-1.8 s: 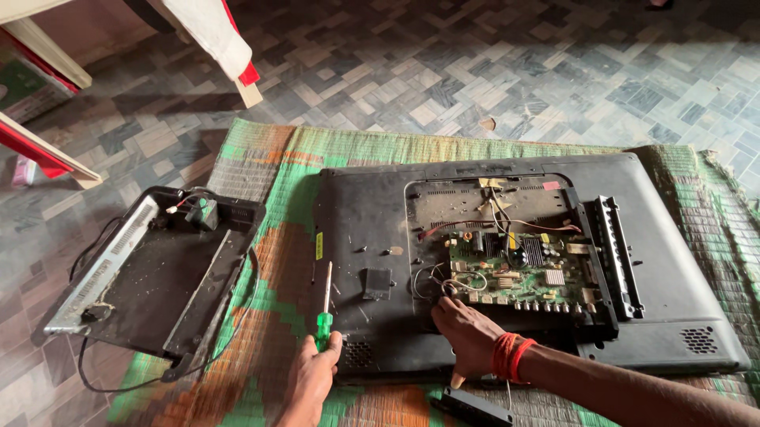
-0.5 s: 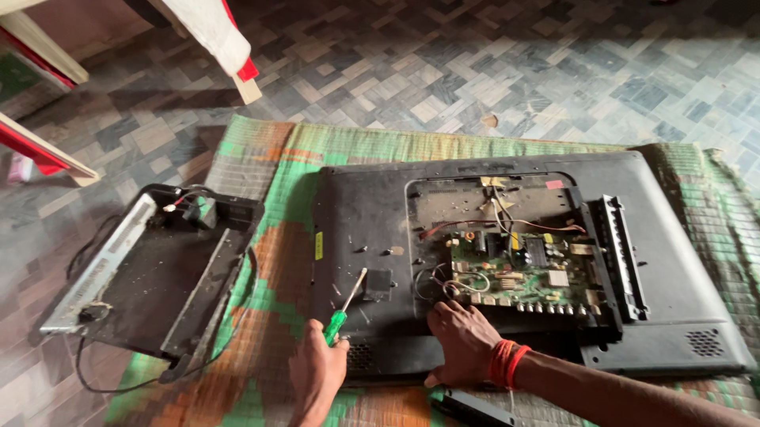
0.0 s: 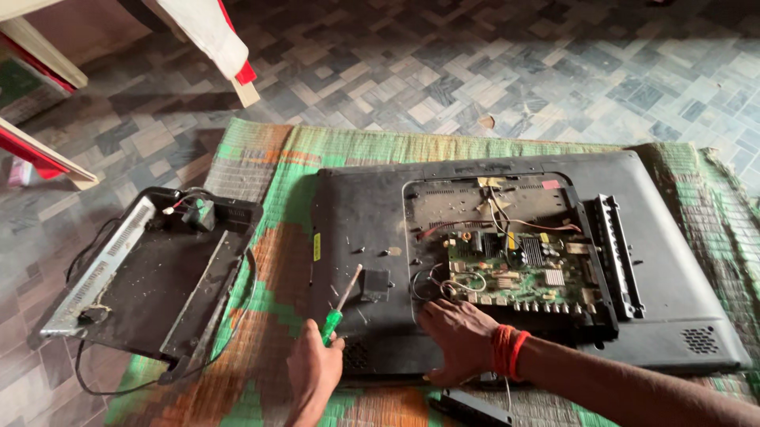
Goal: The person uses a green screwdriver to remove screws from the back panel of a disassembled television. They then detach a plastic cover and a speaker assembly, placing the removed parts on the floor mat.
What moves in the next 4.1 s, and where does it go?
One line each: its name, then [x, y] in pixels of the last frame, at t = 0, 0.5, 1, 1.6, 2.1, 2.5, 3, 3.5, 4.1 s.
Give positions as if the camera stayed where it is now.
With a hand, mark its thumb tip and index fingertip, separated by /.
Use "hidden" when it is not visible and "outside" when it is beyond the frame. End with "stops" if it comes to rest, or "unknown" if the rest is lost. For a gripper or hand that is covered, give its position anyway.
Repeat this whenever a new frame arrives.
green-handled screwdriver: [338, 310] [321, 306] [373, 301] [369, 287] [360, 280] [354, 276] [345, 274] [344, 290] [429, 239]
black plastic speaker cover: [400, 355] [395, 343] [397, 330] [391, 326] [381, 324] [379, 323] [371, 322] [371, 318] [376, 324]
left hand: [341, 339]/[321, 335] [327, 324]/[314, 331] [369, 326]/[362, 316] [359, 312]/[354, 304] [350, 311]/[346, 302] [348, 306]/[339, 299] [341, 299]/[330, 293] [322, 319]/[328, 300] [406, 274]/[410, 254]
right hand: [433, 378]/[425, 319] [426, 357]/[416, 322] [415, 320]/[412, 314] [408, 312]/[413, 309] [410, 339]/[402, 304] [413, 333]/[405, 302] [409, 315]/[408, 295] [400, 327]/[405, 297] [445, 288]/[428, 263]

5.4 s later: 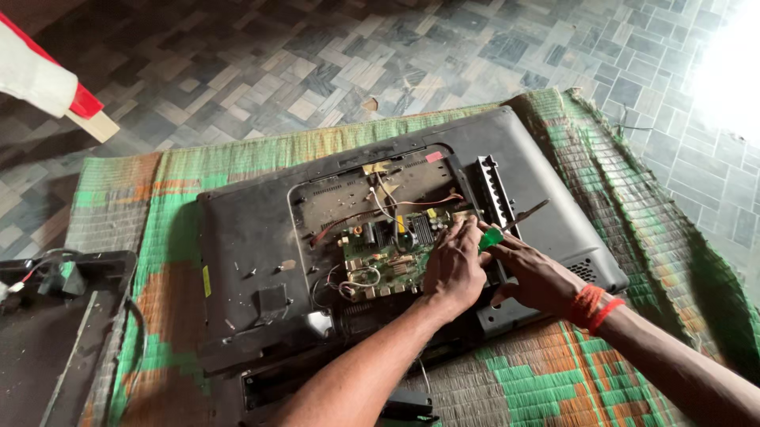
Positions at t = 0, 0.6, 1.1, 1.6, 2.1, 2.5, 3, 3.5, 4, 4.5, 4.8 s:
green-handled screwdriver: [500, 231] [491, 225] [494, 229] [513, 237] [510, 232] [506, 235] [488, 290] [490, 318] [485, 329] [484, 326] [479, 292]
black plastic speaker cover: [549, 293] [549, 293] [549, 293] [549, 293] [549, 293] [549, 293] [558, 303] stops
left hand: [478, 247]/[470, 211] [475, 244]/[466, 216] [476, 250]/[470, 220] [494, 256]/[488, 224] [493, 253]/[485, 224] [487, 256]/[489, 233] [481, 293]/[463, 297] [486, 317]/[471, 330] [488, 334]/[465, 348] [489, 332]/[466, 352] [461, 305]/[452, 291]
right hand: [495, 300]/[480, 258] [496, 272]/[479, 245] [509, 264]/[498, 224] [516, 270]/[505, 236] [510, 258]/[504, 230] [528, 261]/[525, 245] [528, 305]/[533, 272] [541, 332]/[533, 274] [549, 329]/[540, 280] [548, 329]/[525, 284] [537, 326]/[523, 279]

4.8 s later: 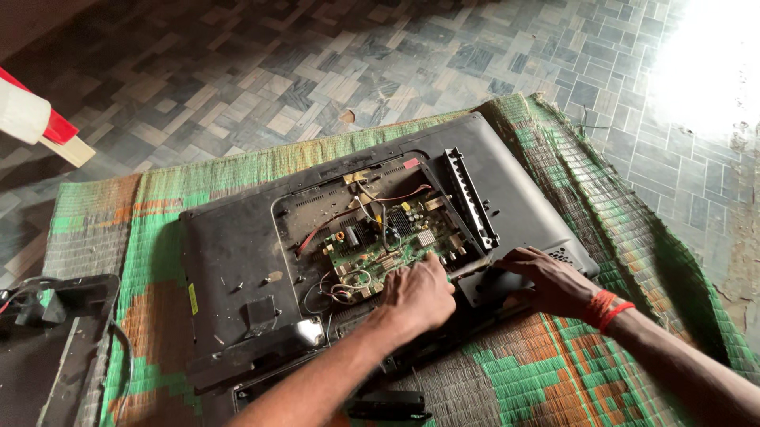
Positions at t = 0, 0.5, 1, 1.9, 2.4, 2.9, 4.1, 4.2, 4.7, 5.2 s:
green-handled screwdriver: [452, 278] [453, 247] [459, 240] [463, 247] [470, 251] [467, 231] [509, 227] stops
black plastic speaker cover: [525, 276] [520, 255] [534, 207] [531, 239] [532, 245] [536, 250] [563, 252] stops
left hand: [436, 290]/[428, 279] [456, 267]/[452, 260] [466, 261]/[471, 251] [487, 273]/[475, 262] [489, 275]/[474, 264] [470, 250]/[458, 216] [519, 237]/[525, 202] [522, 235]/[528, 196] stops
right hand: [507, 304]/[491, 263] [508, 282]/[487, 242] [546, 200]/[526, 199] [556, 234]/[526, 225] [511, 265]/[503, 240] [519, 260]/[520, 240] [537, 252]/[525, 247] [533, 254]/[530, 249] stops

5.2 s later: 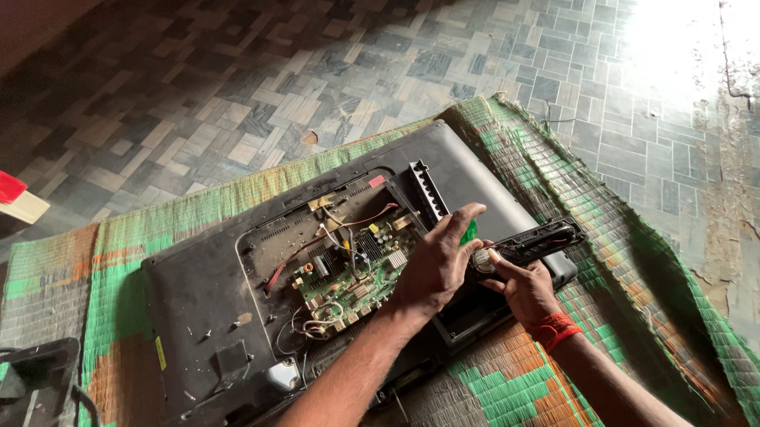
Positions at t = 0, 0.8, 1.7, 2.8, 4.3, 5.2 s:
left hand: [478, 239]/[482, 205] [490, 242]/[482, 208] [488, 223]/[493, 189] [486, 230]/[488, 186] [481, 232]/[487, 185] [487, 235]/[496, 191]

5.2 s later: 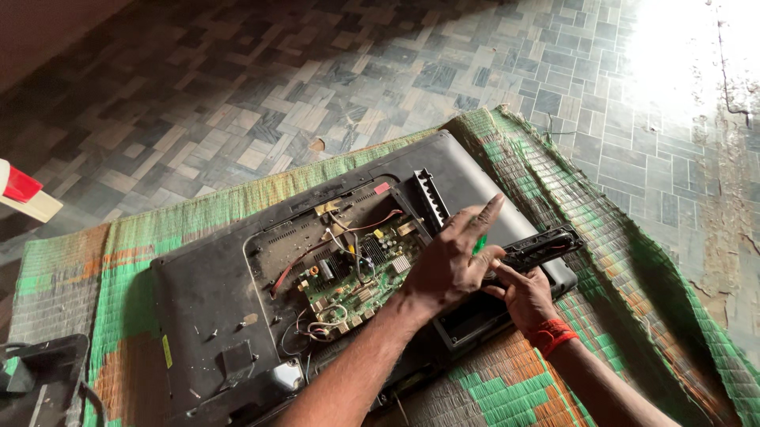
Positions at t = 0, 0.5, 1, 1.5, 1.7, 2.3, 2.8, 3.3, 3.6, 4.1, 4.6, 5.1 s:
green-handled screwdriver: [479, 246] [476, 236] [474, 234] [474, 233] [470, 231] [471, 234] [476, 235] [472, 241] [463, 232] [468, 231] [456, 241] [477, 271]
left hand: [489, 244]/[498, 201] [487, 240]/[490, 198] [488, 239]/[473, 208] [487, 233]/[488, 193] [491, 240]/[477, 199] [485, 230]/[486, 185] [492, 236]/[477, 188] [477, 235]/[482, 196] [471, 229]/[464, 200] [489, 238]/[472, 211] [460, 237]/[459, 231] [479, 269]/[469, 269]

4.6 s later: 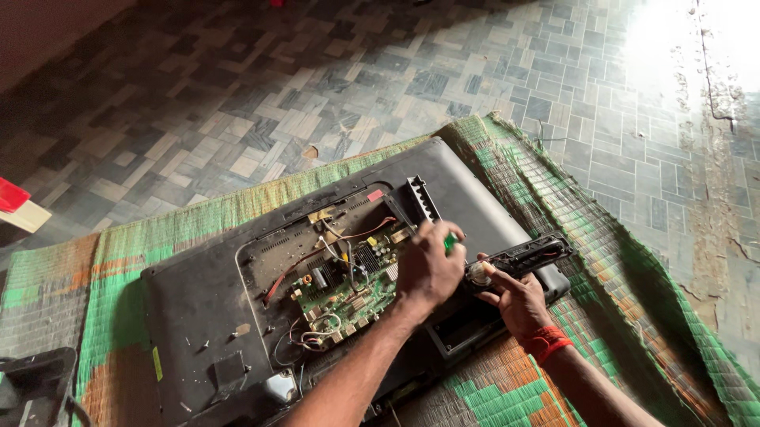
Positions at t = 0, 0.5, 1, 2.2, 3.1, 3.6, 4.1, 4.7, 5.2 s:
green-handled screwdriver: [451, 246] [472, 276] [475, 275] [473, 277] [481, 273] [479, 277] [466, 253] [480, 251] [474, 238]
left hand: [456, 241]/[454, 235] [474, 274]/[465, 274] [474, 268]/[461, 275] [480, 276]/[467, 280] [480, 266]/[469, 279] [481, 270]/[466, 277] [475, 255]/[463, 254] [465, 240]/[464, 246] [482, 237]/[468, 239]
right hand: [493, 268]/[490, 262] [498, 268]/[495, 263] [501, 266]/[494, 260] [502, 267]/[502, 261] [506, 265]/[502, 261] [505, 264]/[497, 262] [508, 265]/[506, 257] [501, 276]/[508, 260] [504, 279]/[510, 264]

